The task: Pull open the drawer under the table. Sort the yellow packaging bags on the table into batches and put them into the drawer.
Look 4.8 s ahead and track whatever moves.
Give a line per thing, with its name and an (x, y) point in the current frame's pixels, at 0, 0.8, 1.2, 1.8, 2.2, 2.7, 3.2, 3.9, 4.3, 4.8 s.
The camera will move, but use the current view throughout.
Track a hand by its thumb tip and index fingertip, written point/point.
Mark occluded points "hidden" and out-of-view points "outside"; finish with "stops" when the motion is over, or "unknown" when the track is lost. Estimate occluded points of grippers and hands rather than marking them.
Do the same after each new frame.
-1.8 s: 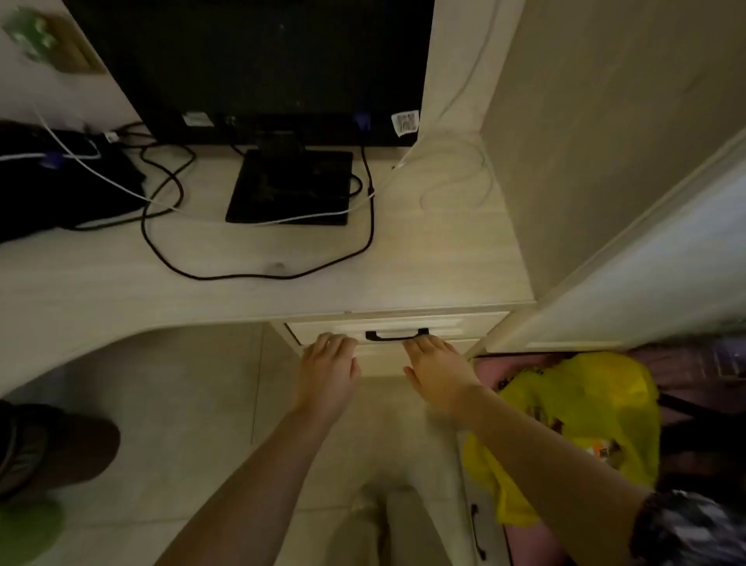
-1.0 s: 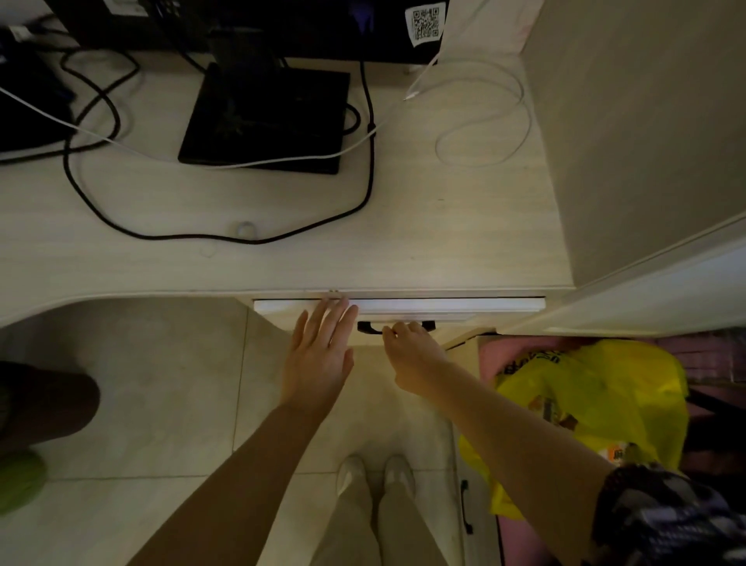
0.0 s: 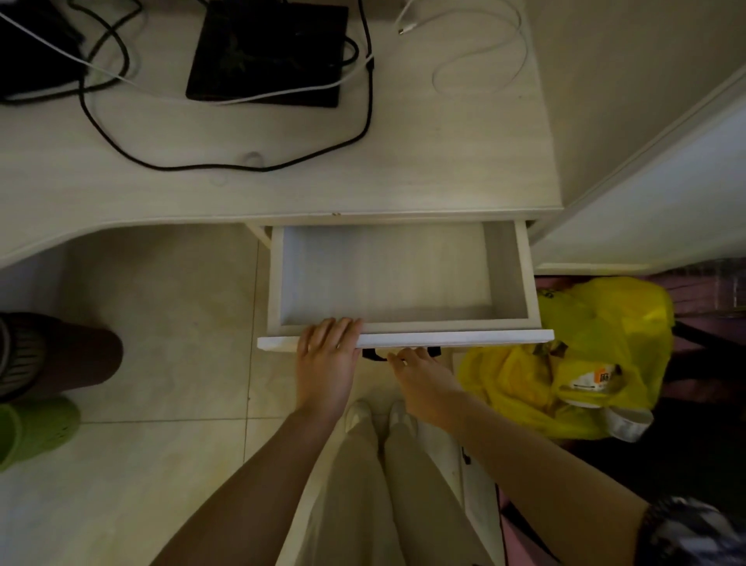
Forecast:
white wooden drawer with black handle: (402, 284) (405, 306) (400, 296) (400, 296) (400, 296) hidden hidden hidden hidden hidden
left hand: (355, 353)/(354, 324) (357, 430)/(360, 397) (324, 433)/(327, 401) (85, 548)/(92, 516) outside outside outside outside outside outside
right hand: (407, 384)/(393, 348) (411, 463)/(398, 415) (398, 449)/(392, 420) (173, 481)/(176, 457) outside outside outside outside outside outside

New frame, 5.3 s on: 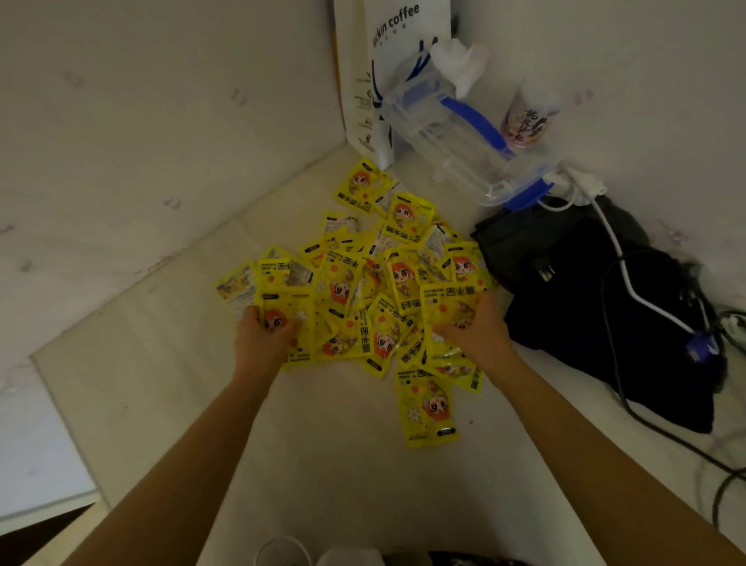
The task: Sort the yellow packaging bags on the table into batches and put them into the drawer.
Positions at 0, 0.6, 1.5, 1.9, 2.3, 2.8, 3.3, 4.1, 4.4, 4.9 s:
bunch of yellow hand warmer packets: (284, 324) (264, 295) (282, 314) (266, 308) (290, 293) (324, 282) (333, 291) (319, 313) (332, 365) (316, 483)
bunch of yellow hand warmer packets: (450, 320) (460, 282) (442, 295) (456, 294) (460, 300) (435, 310) (423, 302) (440, 295) (457, 348) (446, 509)
left hand: (300, 317)/(282, 315) (278, 286)/(260, 295) (291, 306)/(271, 303) (276, 298)/(251, 292) (303, 277)/(286, 281) (336, 269)/(322, 275) (341, 283)/(323, 286) (331, 299)/(317, 295) (340, 353)/(325, 349) (323, 480)/(318, 462)
right hand: (432, 325)/(461, 295) (456, 287)/(482, 271) (441, 301)/(459, 277) (451, 296)/(476, 275) (451, 307)/(458, 298) (433, 312)/(440, 309) (417, 299)/(434, 295) (436, 293)/(448, 290) (447, 347)/(459, 344) (441, 507)/(453, 501)

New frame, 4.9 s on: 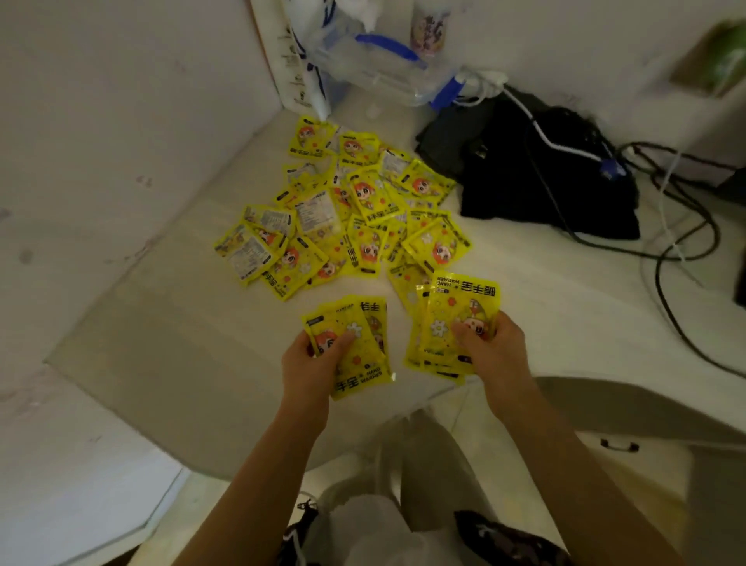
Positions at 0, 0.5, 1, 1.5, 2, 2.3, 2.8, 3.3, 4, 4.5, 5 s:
bunch of yellow hand warmer packets: (349, 345) (471, 449) outside outside outside outside outside outside outside outside outside
bunch of yellow hand warmer packets: (457, 326) (605, 514) outside outside outside outside outside outside outside stops
left hand: (354, 334)/(345, 328) (478, 441)/(472, 430) outside outside outside outside outside outside outside/(732, 554) outside outside
right hand: (452, 322)/(460, 317) (593, 502)/(605, 496) outside outside outside outside outside outside outside outside outside

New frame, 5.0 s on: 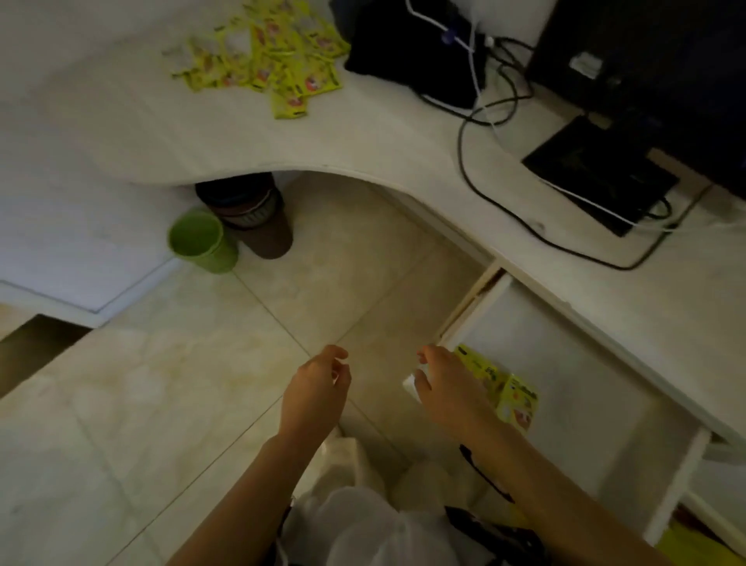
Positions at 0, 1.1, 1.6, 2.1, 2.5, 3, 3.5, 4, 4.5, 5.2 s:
bunch of yellow hand warmer packets: hidden (212, 74) (212, 74) (212, 74) (214, 80) (215, 101) (232, 70) (248, 92) (229, 88) (206, 68)
bunch of yellow hand warmer packets: (315, 77) (315, 77) (315, 77) (315, 77) (309, 80) (309, 84) (291, 34) (278, 39) (269, 49) (260, 24)
left hand: (344, 360)/(347, 348) (205, 145)/(208, 146) (208, 98)/(212, 98) (205, 63)/(213, 51) (217, 72)/(222, 63) (222, 92)/(208, 80) (236, 63)/(223, 57) (249, 83)/(242, 72) (230, 80)/(217, 72) (212, 53)/(195, 48)
right hand: (416, 365)/(417, 347) (273, 126)/(275, 121) (282, 77)/(288, 76) (308, 61)/(304, 49) (314, 66)/(309, 63) (302, 82)/(307, 71) (284, 24)/(295, 23) (277, 32)/(289, 24) (273, 43)/(274, 32) (255, 19)/(267, 5)

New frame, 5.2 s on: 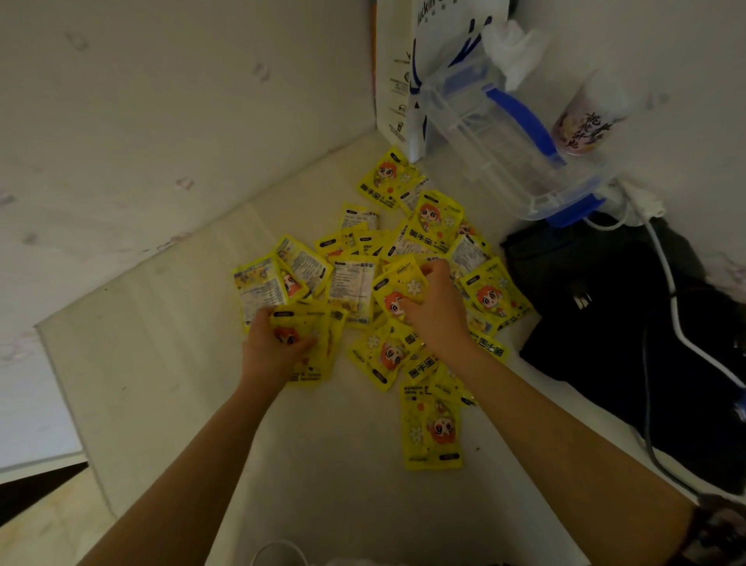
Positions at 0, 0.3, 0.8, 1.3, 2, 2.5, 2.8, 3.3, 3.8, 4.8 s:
bunch of yellow hand warmer packets: (303, 342) (250, 318) (266, 300) (257, 321) (333, 451) (302, 556) outside outside outside outside
bunch of yellow hand warmer packets: (401, 294) (377, 289) (358, 286) (371, 292) (430, 433) outside outside outside outside outside
left hand: (318, 335)/(291, 316) (266, 308)/(250, 306) (282, 280)/(265, 284) (264, 310)/(246, 311) (347, 451)/(329, 431) outside/(299, 537) outside outside outside outside
right hand: (397, 294)/(418, 268) (374, 286)/(379, 280) (356, 284)/(369, 278) (368, 287)/(388, 268) (430, 426)/(456, 393) outside outside outside outside outside

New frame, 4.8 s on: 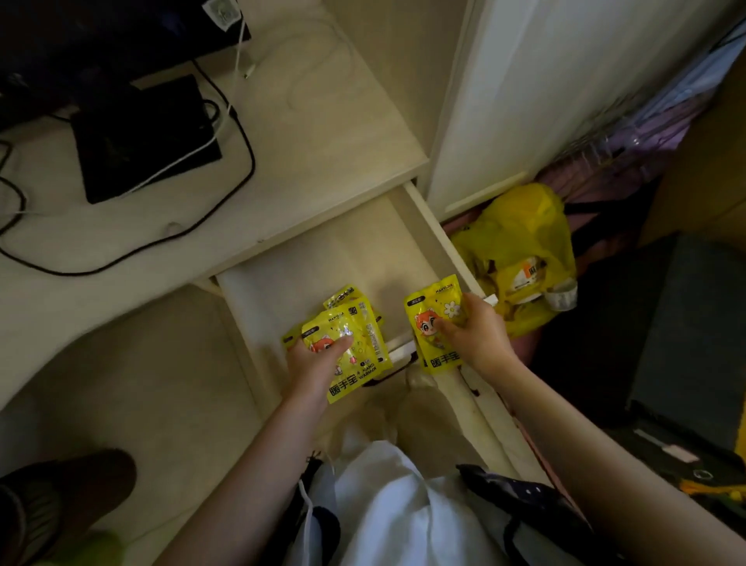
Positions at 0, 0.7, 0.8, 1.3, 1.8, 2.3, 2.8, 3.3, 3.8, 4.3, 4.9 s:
bunch of yellow hand warmer packets: (344, 347) (367, 306) (366, 309) (380, 308) (384, 304) (384, 304) (384, 304) hidden hidden hidden hidden
bunch of yellow hand warmer packets: (437, 322) (413, 287) (410, 286) (409, 289) (414, 285) (414, 285) (414, 285) hidden hidden hidden hidden
left hand: (354, 339)/(337, 329) (371, 294)/(359, 298) (372, 293)/(358, 300) (370, 299)/(360, 306) (338, 326)/(336, 321) (290, 434)/(282, 422) outside outside outside outside outside
right hand: (435, 317)/(443, 306) (407, 276)/(409, 273) (401, 272)/(405, 271) (422, 281)/(420, 273) (419, 289)/(413, 281) (342, 364)/(337, 358) (198, 551)/(199, 531) outside outside outside outside

